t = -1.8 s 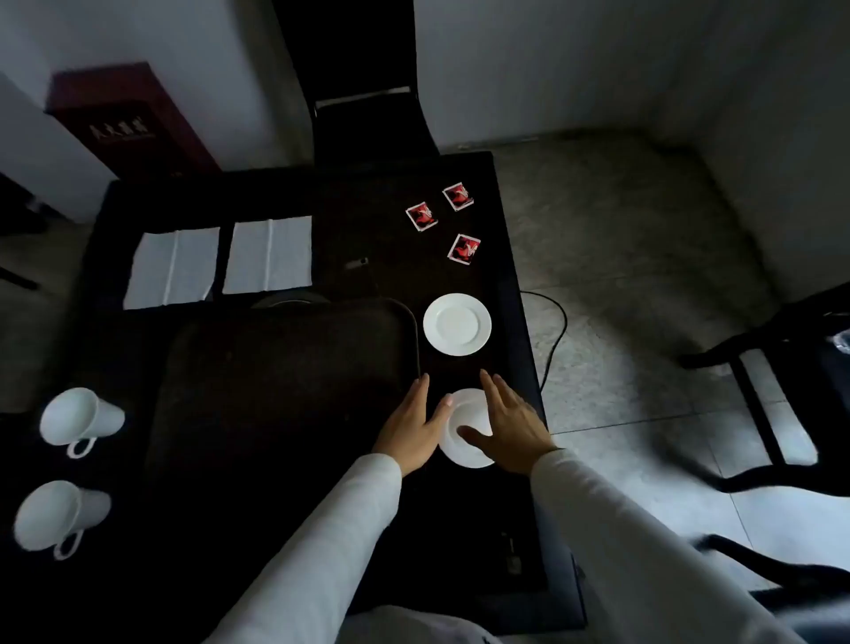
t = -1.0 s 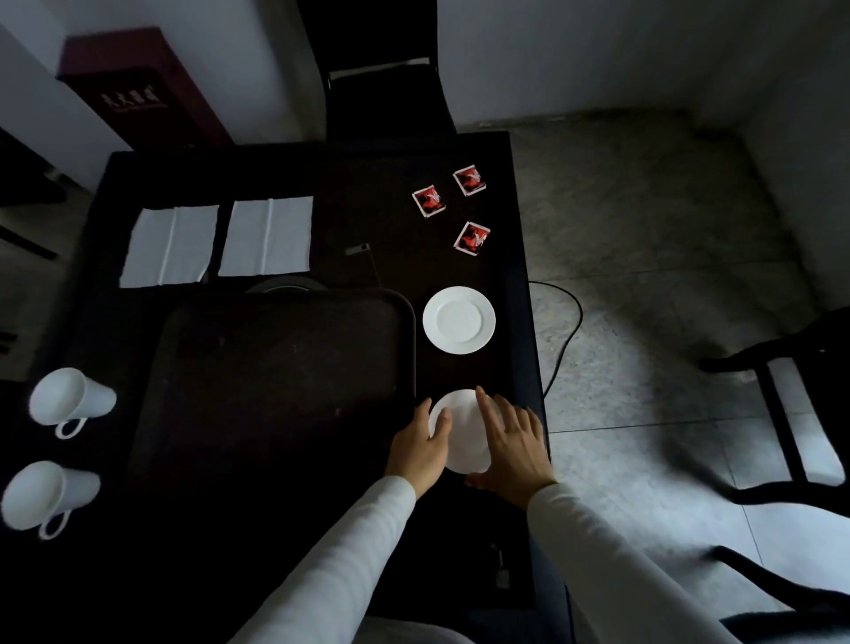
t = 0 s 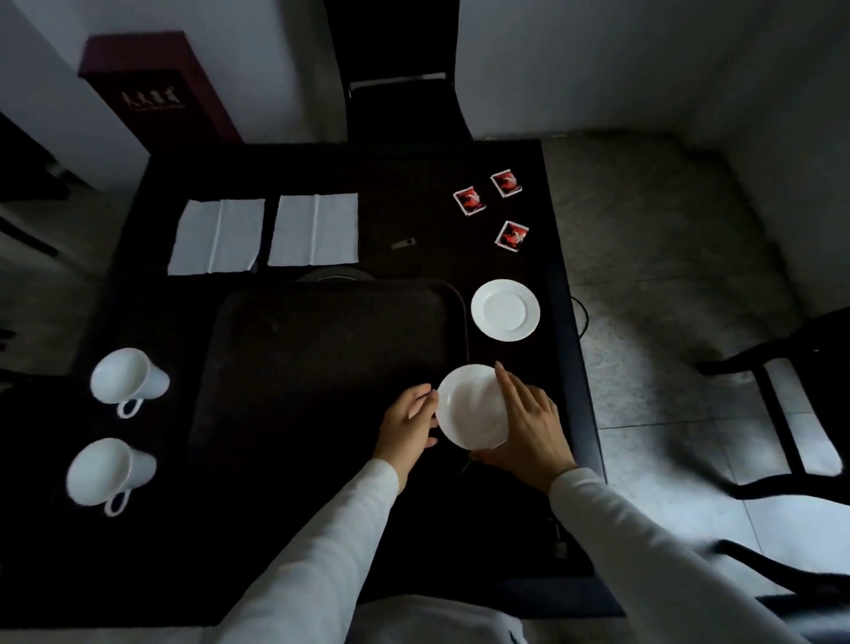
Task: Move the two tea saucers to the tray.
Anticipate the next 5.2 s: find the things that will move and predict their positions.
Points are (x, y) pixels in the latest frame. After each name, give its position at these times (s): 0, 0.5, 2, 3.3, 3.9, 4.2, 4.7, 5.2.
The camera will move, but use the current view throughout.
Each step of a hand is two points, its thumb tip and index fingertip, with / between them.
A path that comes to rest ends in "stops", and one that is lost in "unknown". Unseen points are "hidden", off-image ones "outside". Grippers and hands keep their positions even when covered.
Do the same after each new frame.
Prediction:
white saucer: (475, 406) (364, 396) (271, 336) stops
left hand: (433, 392)/(433, 384) (313, 387)/(323, 385) (228, 330)/(233, 325) (231, 328)/(235, 326) (329, 318)/(326, 307) (402, 319)/(394, 306) (474, 318)/(461, 309) (499, 306)/(487, 300)
right hand: (468, 457)/(500, 366) (362, 449)/(388, 351) (264, 374)/(284, 293) (277, 367)/(286, 283) (384, 350)/(411, 263) (446, 354)/(473, 264) (505, 353)/(530, 266) (509, 344)/(523, 264)

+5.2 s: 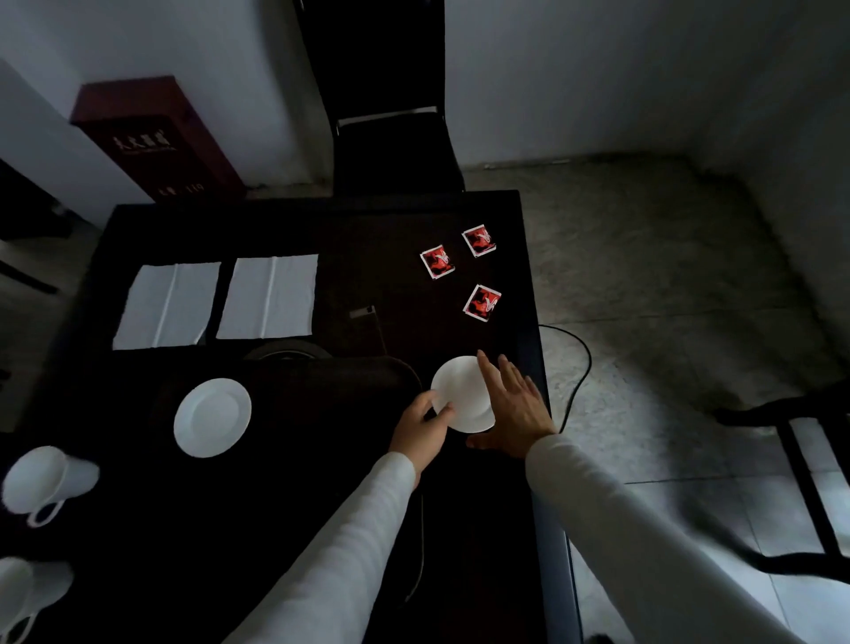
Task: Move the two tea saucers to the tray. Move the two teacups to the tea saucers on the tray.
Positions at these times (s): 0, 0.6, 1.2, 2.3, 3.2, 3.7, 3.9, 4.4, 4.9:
white saucer: (465, 393) (468, 392) (411, 406) (352, 415) stops
left hand: (452, 401)/(444, 387) (454, 396)/(441, 384) (375, 415)/(374, 406) (312, 425)/(312, 419) (292, 446)/(296, 435) (211, 507)/(212, 488) (159, 522)/(164, 502) outside outside
right hand: (466, 442)/(484, 347) (466, 437)/(483, 346) (408, 460)/(420, 359) (349, 463)/(362, 370) (345, 471)/(361, 378) (286, 496)/(312, 408) (229, 523)/(260, 435) (30, 604)/(64, 516) (8, 596)/(49, 559)

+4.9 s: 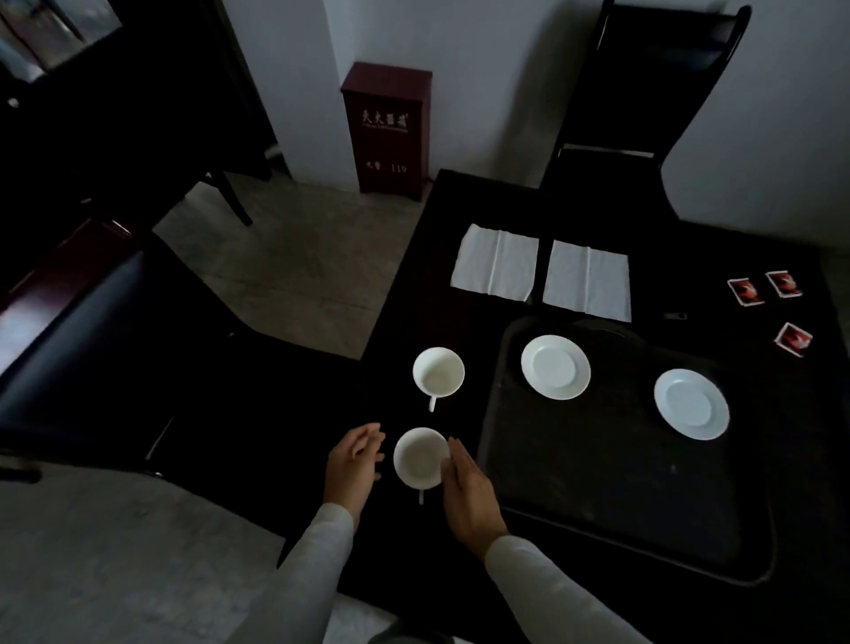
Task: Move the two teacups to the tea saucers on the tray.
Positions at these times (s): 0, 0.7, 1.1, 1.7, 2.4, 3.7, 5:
white teacup: (421, 458) (422, 459) (429, 458) (518, 415) (567, 372) (566, 355) (566, 356)
left hand: (375, 434)/(380, 424) (399, 447)/(408, 450) (402, 450)/(416, 446) (489, 409)/(503, 397) (545, 362)/(549, 354) (544, 349)/(548, 350) (500, 369)/(502, 363)
right hand: (444, 459)/(448, 441) (445, 450)/(432, 445) (454, 456)/(439, 444) (544, 420)/(528, 405) (590, 382)/(574, 368) (590, 363)/(574, 350) (545, 402)/(530, 397)

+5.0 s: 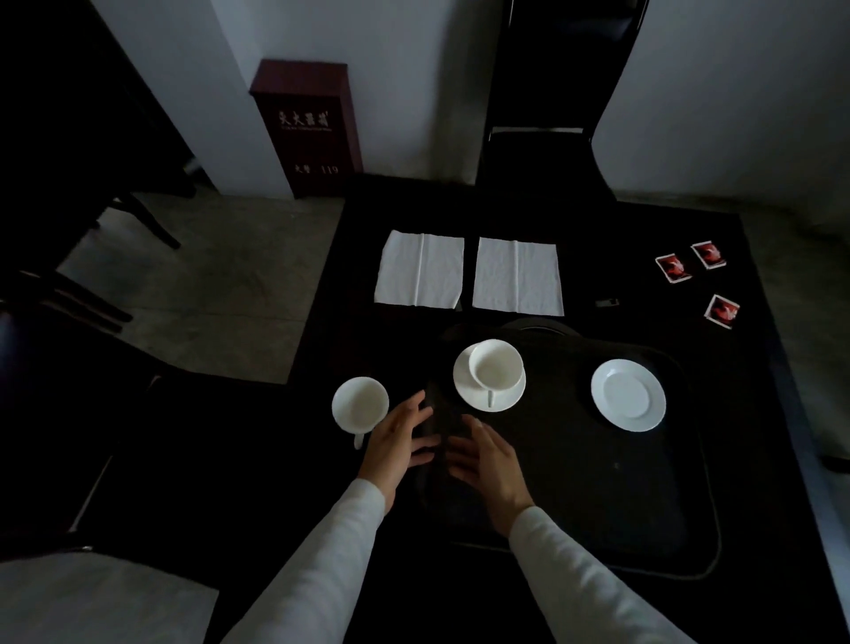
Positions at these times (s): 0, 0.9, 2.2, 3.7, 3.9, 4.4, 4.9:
white teacup: (360, 405) (360, 405) (373, 407) (594, 431) (631, 419) (657, 387) (655, 387)
left hand: (415, 399)/(421, 389) (305, 392)/(316, 381) (347, 410)/(359, 396) (567, 430)/(566, 415) (604, 418)/(608, 403) (633, 385)/(634, 381) (631, 386)/(634, 383)
right hand: (472, 424)/(458, 419) (381, 406)/(374, 398) (397, 411)/(381, 396) (624, 444)/(604, 424) (659, 431)/(642, 410) (680, 396)/(663, 381) (677, 397)/(662, 381)

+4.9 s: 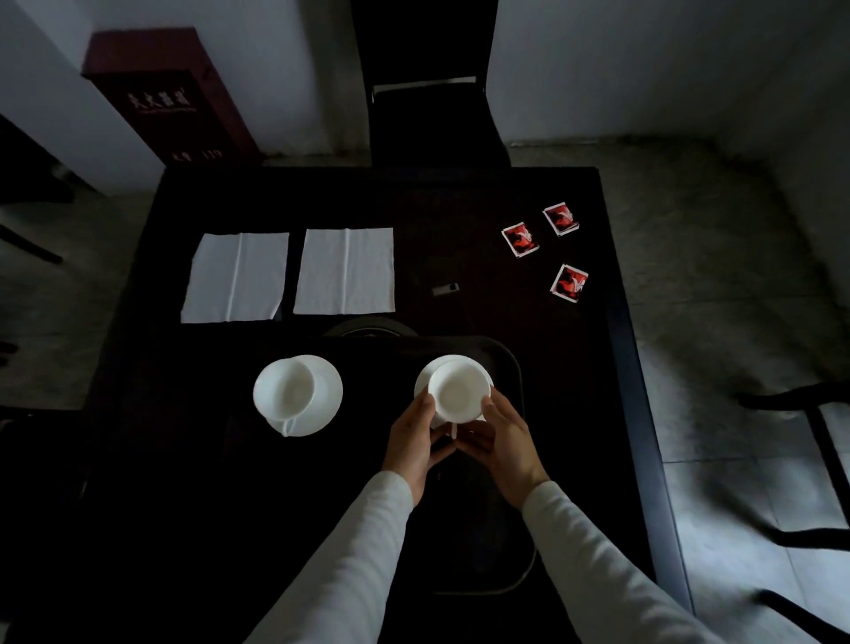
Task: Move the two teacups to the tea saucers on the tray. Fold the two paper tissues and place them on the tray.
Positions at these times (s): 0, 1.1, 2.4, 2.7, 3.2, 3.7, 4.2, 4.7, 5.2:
white paper tissue: (345, 271) (345, 271) (350, 272) (343, 268) (326, 272) (320, 269) (306, 249) (273, 269) (240, 341)
left hand: (430, 395)/(443, 387) (388, 384)/(392, 375) (361, 255)/(366, 249) (357, 243)/(363, 255) (310, 258)/(317, 257) (315, 266)/(305, 244) (308, 301)/(289, 238) (226, 248)/(250, 255) (167, 319)/(203, 313)
right hand: (482, 400)/(469, 383) (537, 368)/(516, 377) (375, 264)/(384, 276) (364, 255)/(368, 266) (323, 257)/(333, 254) (327, 257)/(335, 267) (297, 254)/(305, 261) (311, 239)/(307, 261) (280, 337)/(277, 342)

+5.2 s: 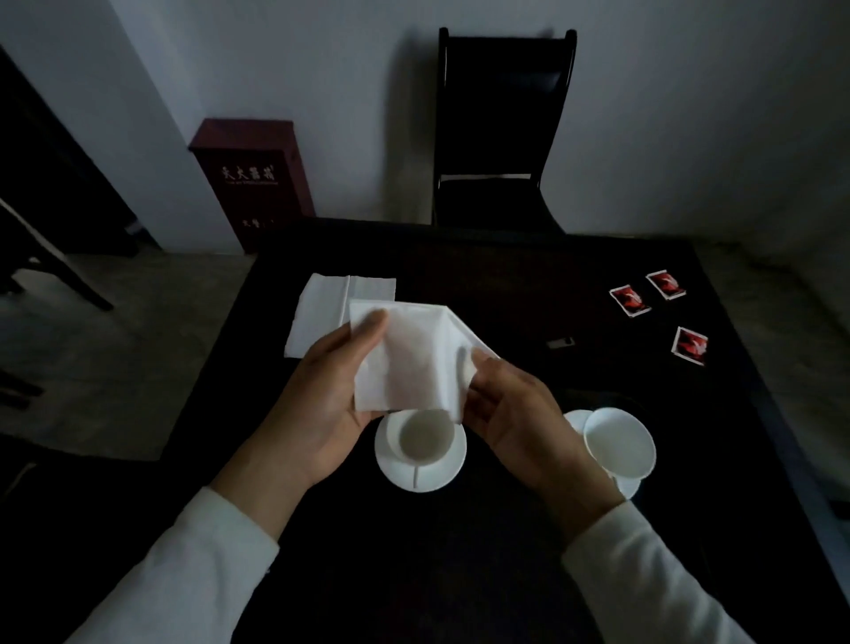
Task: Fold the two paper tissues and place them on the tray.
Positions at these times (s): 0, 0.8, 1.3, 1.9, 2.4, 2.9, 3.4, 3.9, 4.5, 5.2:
white paper tissue: (414, 359) (420, 566) (417, 579) (423, 580) (427, 575) (433, 576) (421, 577) (421, 577) hidden hidden
left hand: (384, 314)/(411, 315) (353, 563)/(355, 543) (352, 576)/(356, 562) (362, 601)/(357, 556) (418, 626)/(422, 568) (430, 624)/(428, 555) (359, 446)/(358, 419) (341, 322)/(342, 300) (365, 307)/(365, 303) (324, 286)/(331, 294)
right hand: (467, 355)/(455, 363) (477, 542)/(469, 540) (476, 557)/(478, 547) (497, 554)/(508, 540) (462, 602)/(471, 546) (467, 595)/(476, 530) (476, 405)/(477, 385) (395, 294)/(408, 292) (374, 305)/(381, 313) (336, 282)/(323, 294)

